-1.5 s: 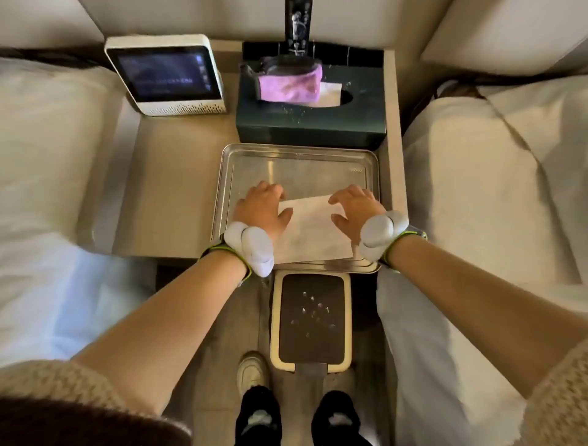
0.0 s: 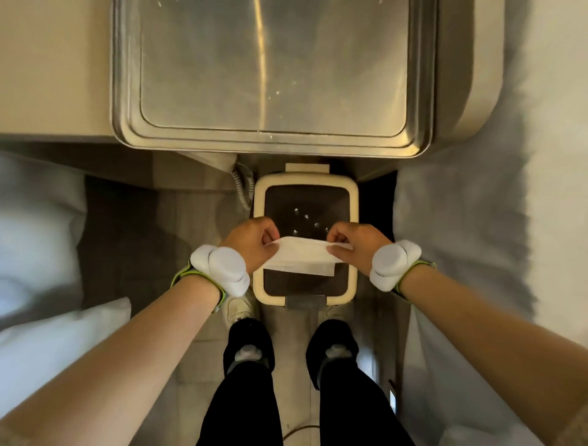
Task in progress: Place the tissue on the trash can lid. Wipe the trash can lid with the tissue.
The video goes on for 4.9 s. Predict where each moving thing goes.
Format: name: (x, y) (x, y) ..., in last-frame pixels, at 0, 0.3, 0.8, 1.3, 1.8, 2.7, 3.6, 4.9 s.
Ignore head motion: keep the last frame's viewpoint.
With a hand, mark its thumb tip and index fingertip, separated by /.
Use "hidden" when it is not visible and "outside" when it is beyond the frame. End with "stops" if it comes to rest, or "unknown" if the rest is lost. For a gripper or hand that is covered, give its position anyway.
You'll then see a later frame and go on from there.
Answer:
white tissue sheet: (301, 255) (296, 225) (299, 212) (286, 238) (310, 237) (280, 260) (265, 252) (326, 252)
left hand: (276, 243)/(277, 238) (277, 202)/(277, 195) (293, 223)/(292, 187) (284, 251)/(279, 216) (305, 249)/(306, 214) (279, 274)/(273, 242) (265, 268)/(255, 233) (318, 264)/(322, 229)
right hand: (327, 245)/(327, 238) (321, 201)/(324, 196) (306, 225)/(307, 190) (293, 250)/(292, 216) (315, 250)/(318, 218) (291, 273)/(288, 244) (272, 266)/(265, 235) (332, 266)/(335, 233)

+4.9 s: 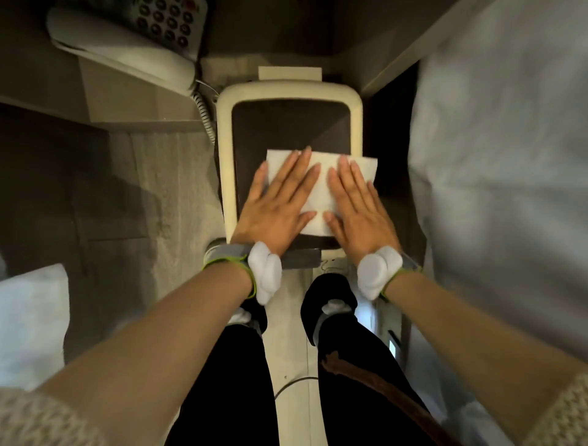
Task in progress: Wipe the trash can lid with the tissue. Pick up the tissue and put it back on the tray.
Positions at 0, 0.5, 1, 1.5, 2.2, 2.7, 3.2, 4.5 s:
white tissue sheet: (320, 193) (270, 171) (293, 229) (297, 154) (263, 149) (294, 210) (289, 209) outside
left hand: (310, 210)/(313, 162) (265, 189)/(259, 141) (282, 249)/(281, 209) (293, 172)/(291, 121) (260, 168)/(253, 116) (284, 232)/(286, 184) (267, 185)/(264, 162) unknown
right hand: (327, 211)/(332, 168) (284, 187)/(280, 141) (300, 246)/(301, 207) (309, 172)/(310, 126) (278, 165)/(272, 118) (303, 227)/(304, 184) (313, 188)/(310, 159) unknown

